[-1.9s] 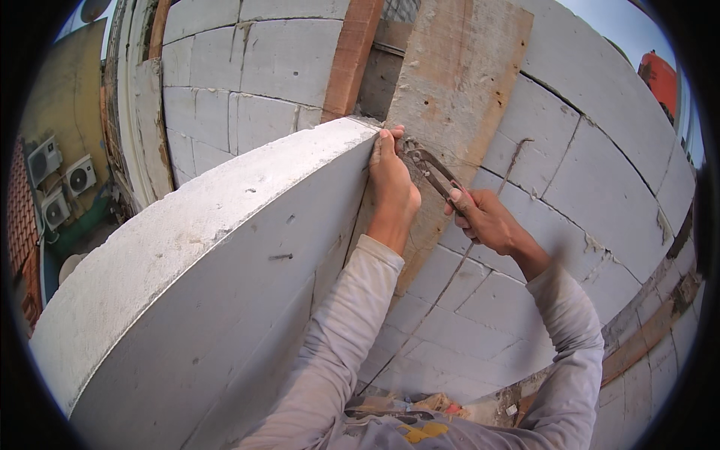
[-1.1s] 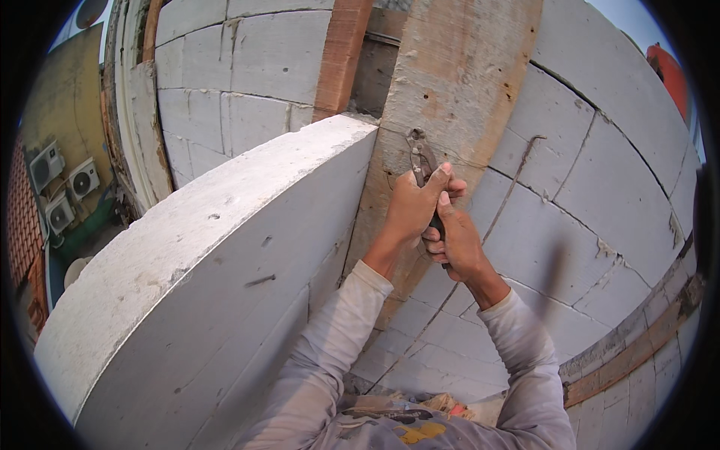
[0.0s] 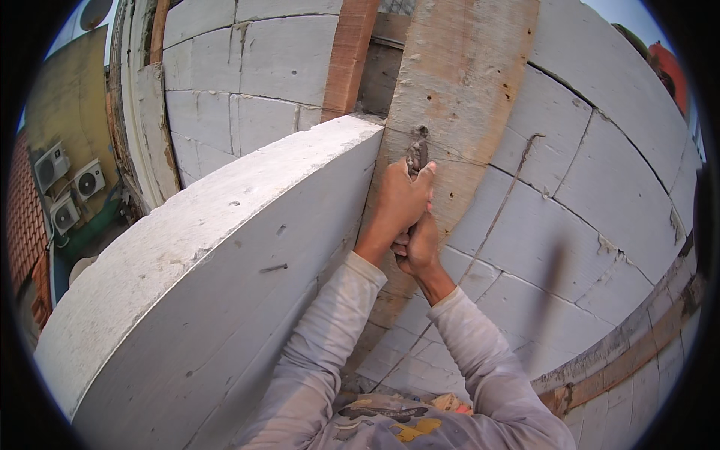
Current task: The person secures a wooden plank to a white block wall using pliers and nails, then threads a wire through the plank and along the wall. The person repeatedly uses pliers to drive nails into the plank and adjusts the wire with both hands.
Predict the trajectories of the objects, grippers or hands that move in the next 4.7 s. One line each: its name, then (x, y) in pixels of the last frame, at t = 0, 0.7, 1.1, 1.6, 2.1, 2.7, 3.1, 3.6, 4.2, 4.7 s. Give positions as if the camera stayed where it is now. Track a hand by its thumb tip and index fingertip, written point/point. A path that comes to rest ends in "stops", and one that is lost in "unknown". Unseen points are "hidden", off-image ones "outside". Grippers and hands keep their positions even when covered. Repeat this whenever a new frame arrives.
metal pincer pliers with green and red handles: (417, 171) (431, 188) (469, 192) (458, 173) (463, 217) (447, 213) (447, 224) (468, 221) (459, 224) (459, 231)
thin metal tie wire: (422, 135) (422, 143) (430, 147) (423, 150) (456, 163) (453, 170) (473, 172) (496, 174) (490, 178) (490, 178)
left hand: (435, 166)/(427, 181) (424, 155)/(416, 162) (399, 139)/(412, 141) (415, 167)/(412, 160) (421, 162)/(419, 162) (412, 171)/(405, 157) (507, 141)/(536, 125) (489, 123)/(522, 103) (490, 127)/(520, 104) (494, 139)/(492, 128)
right hand: (429, 196)/(400, 207) (429, 208)/(420, 220) (483, 222)/(478, 198) (476, 200)/(471, 181) (472, 237)/(453, 222) (439, 231)/(428, 224) (451, 231)/(423, 229) (467, 245)/(451, 250) (471, 241)/(447, 224) (467, 263)/(449, 233)

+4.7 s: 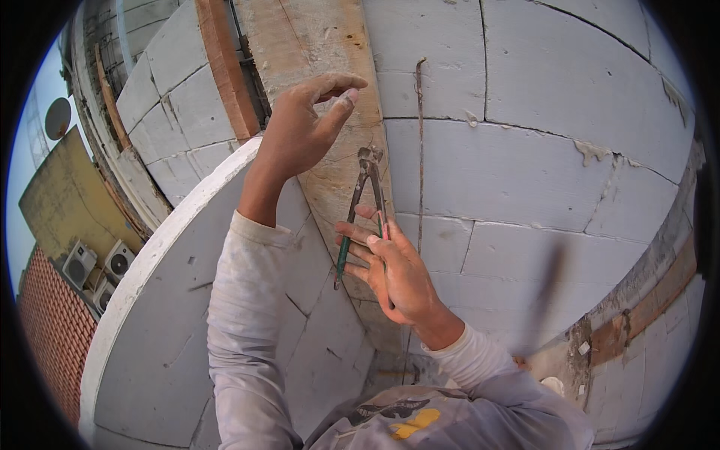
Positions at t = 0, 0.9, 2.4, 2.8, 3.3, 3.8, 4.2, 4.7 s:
metal pincer pliers with green and red handles: (366, 202) (334, 174) (384, 184) (401, 183) (409, 165) (403, 168) (408, 177) (384, 179)
thin metal tie wire: (362, 144) (369, 128) (371, 133) (375, 129) stops
left hand: (356, 97)/(360, 85) (344, 142)/(340, 139) (393, 166)/(369, 187) (400, 139)/(388, 176) (369, 120)/(364, 141) (362, 143)/(360, 130) (363, 140)/(361, 131) (392, 160)/(405, 180)
right hand: (377, 234)/(364, 206) (353, 168)/(330, 154) (383, 205)/(396, 191) (395, 208)/(394, 195) (411, 193)/(418, 178) (402, 195)/(409, 166) (414, 175)/(406, 170) (390, 185)/(374, 211)

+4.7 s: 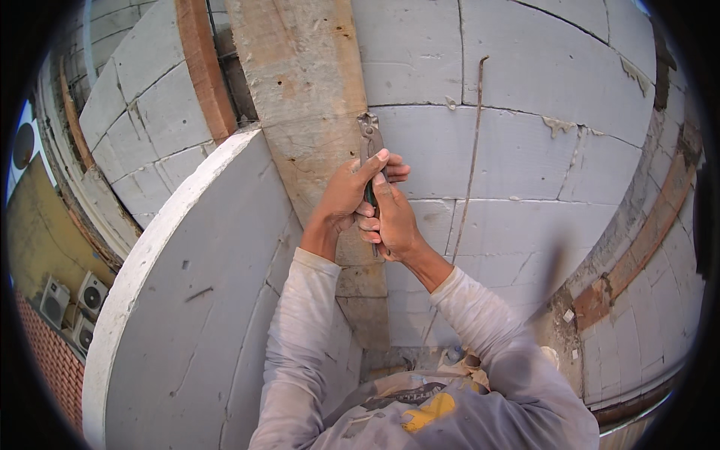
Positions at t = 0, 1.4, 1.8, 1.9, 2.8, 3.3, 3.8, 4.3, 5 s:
metal pincer pliers with green and red handles: (371, 166) (411, 155) (391, 152) (392, 150) (397, 155) (397, 155) (417, 136) (427, 166) (420, 155)
left hand: (378, 147)/(390, 166) (399, 121)/(409, 142) (396, 125)/(409, 148) (398, 126)/(410, 148) (367, 48)/(311, 2) (358, 49)/(304, 1) (356, 47)/(299, 2) (357, 125)/(352, 117) (354, 136)/(348, 133)
right hand: (378, 171)/(364, 198) (430, 198)/(435, 183) (419, 194)/(427, 175) (415, 191)/(420, 171) (407, 182)/(417, 185) (405, 190)/(419, 204) (445, 155)/(447, 145) (451, 174)/(432, 175) (442, 160)/(429, 170)

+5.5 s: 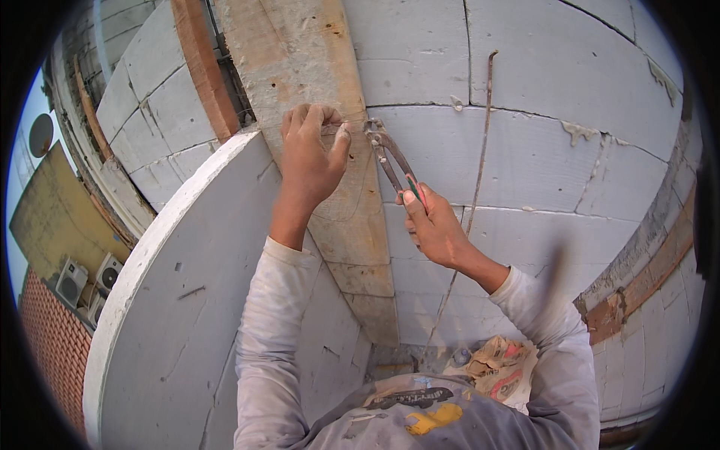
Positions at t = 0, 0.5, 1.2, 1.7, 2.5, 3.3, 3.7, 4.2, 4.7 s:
metal pincer pliers with green and red handles: (397, 169) (386, 176) (408, 170) (400, 177) (418, 154) (420, 134) (427, 128) (425, 156) (410, 157)
thin metal tie wire: (357, 123) (363, 123) (370, 122) (370, 120) (363, 120) (357, 111) (352, 108) (357, 113) (363, 110)
left hand: (345, 125)/(334, 120) (398, 144)/(398, 176) (406, 128)/(411, 159) (354, 112)/(364, 121) (348, 128)/(363, 123) (387, 103)/(416, 123) (394, 87)/(413, 112) (389, 92)/(402, 126) (411, 161)/(415, 172)
right hand: (408, 190)/(402, 203) (398, 198)/(388, 216) (428, 200)/(430, 200) (422, 210)/(405, 211) (454, 169)/(443, 173) (458, 159)/(471, 173) (458, 151)/(473, 142) (455, 156)/(449, 189) (422, 185)/(417, 195)

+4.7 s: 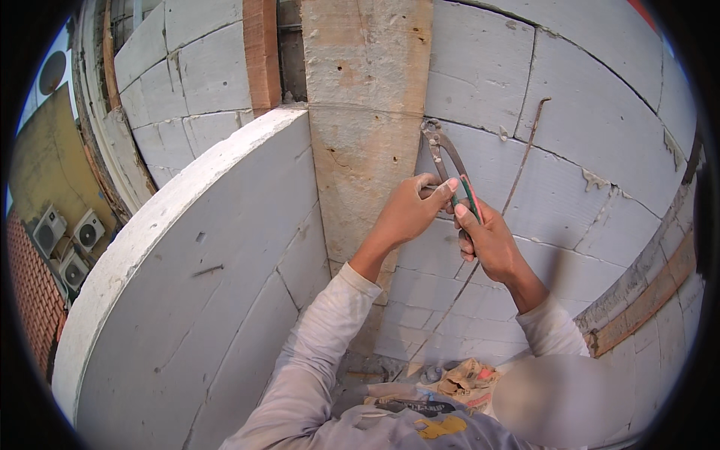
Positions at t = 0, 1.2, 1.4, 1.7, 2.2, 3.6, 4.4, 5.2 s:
metal pincer pliers with green and red handles: (450, 173) (465, 179) (473, 182) (517, 105) outside outside stops
left hand: (453, 177)/(448, 187) (349, 76)/(324, 56) outside outside/(247, 7) outside outside outside outside
right hand: (460, 202)/(448, 210) (486, 201)/(471, 197) (492, 214)/(478, 203) (529, 155)/(519, 131) outside outside outside outside

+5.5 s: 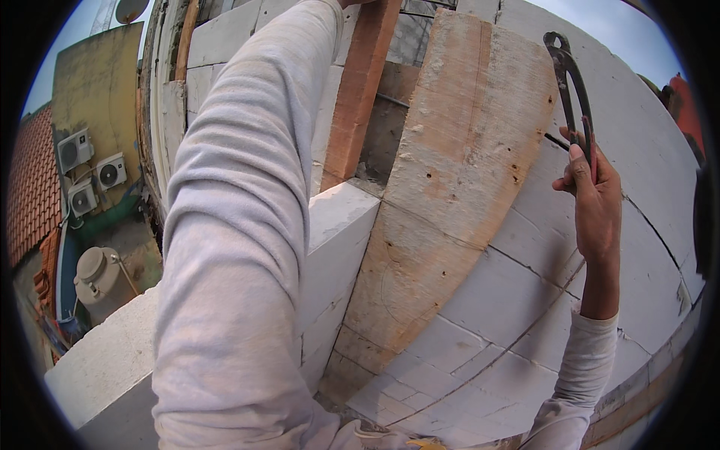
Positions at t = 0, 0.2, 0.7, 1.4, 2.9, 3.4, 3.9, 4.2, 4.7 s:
metal pincer pliers with green and red handles: (574, 103) (568, 158) (516, 283) (550, 245) (578, 178) (359, 384) (365, 399) (364, 402) (369, 393)
left hand: outside outside (596, 34)/(597, 19) (427, 312)/(431, 287) (373, 373)/(378, 356) (377, 395)/(387, 374) (377, 411)/(377, 402) (373, 412)/(374, 400) (378, 398)/(377, 396)
right hand: (573, 146)/(563, 134) (574, 195)/(563, 183) (533, 308)/(519, 290) (549, 290)/(543, 265) (558, 210)/(572, 194) (390, 409)/(375, 389) (367, 181)/(371, 175) (365, 178)/(376, 177) (373, 152)/(374, 145)

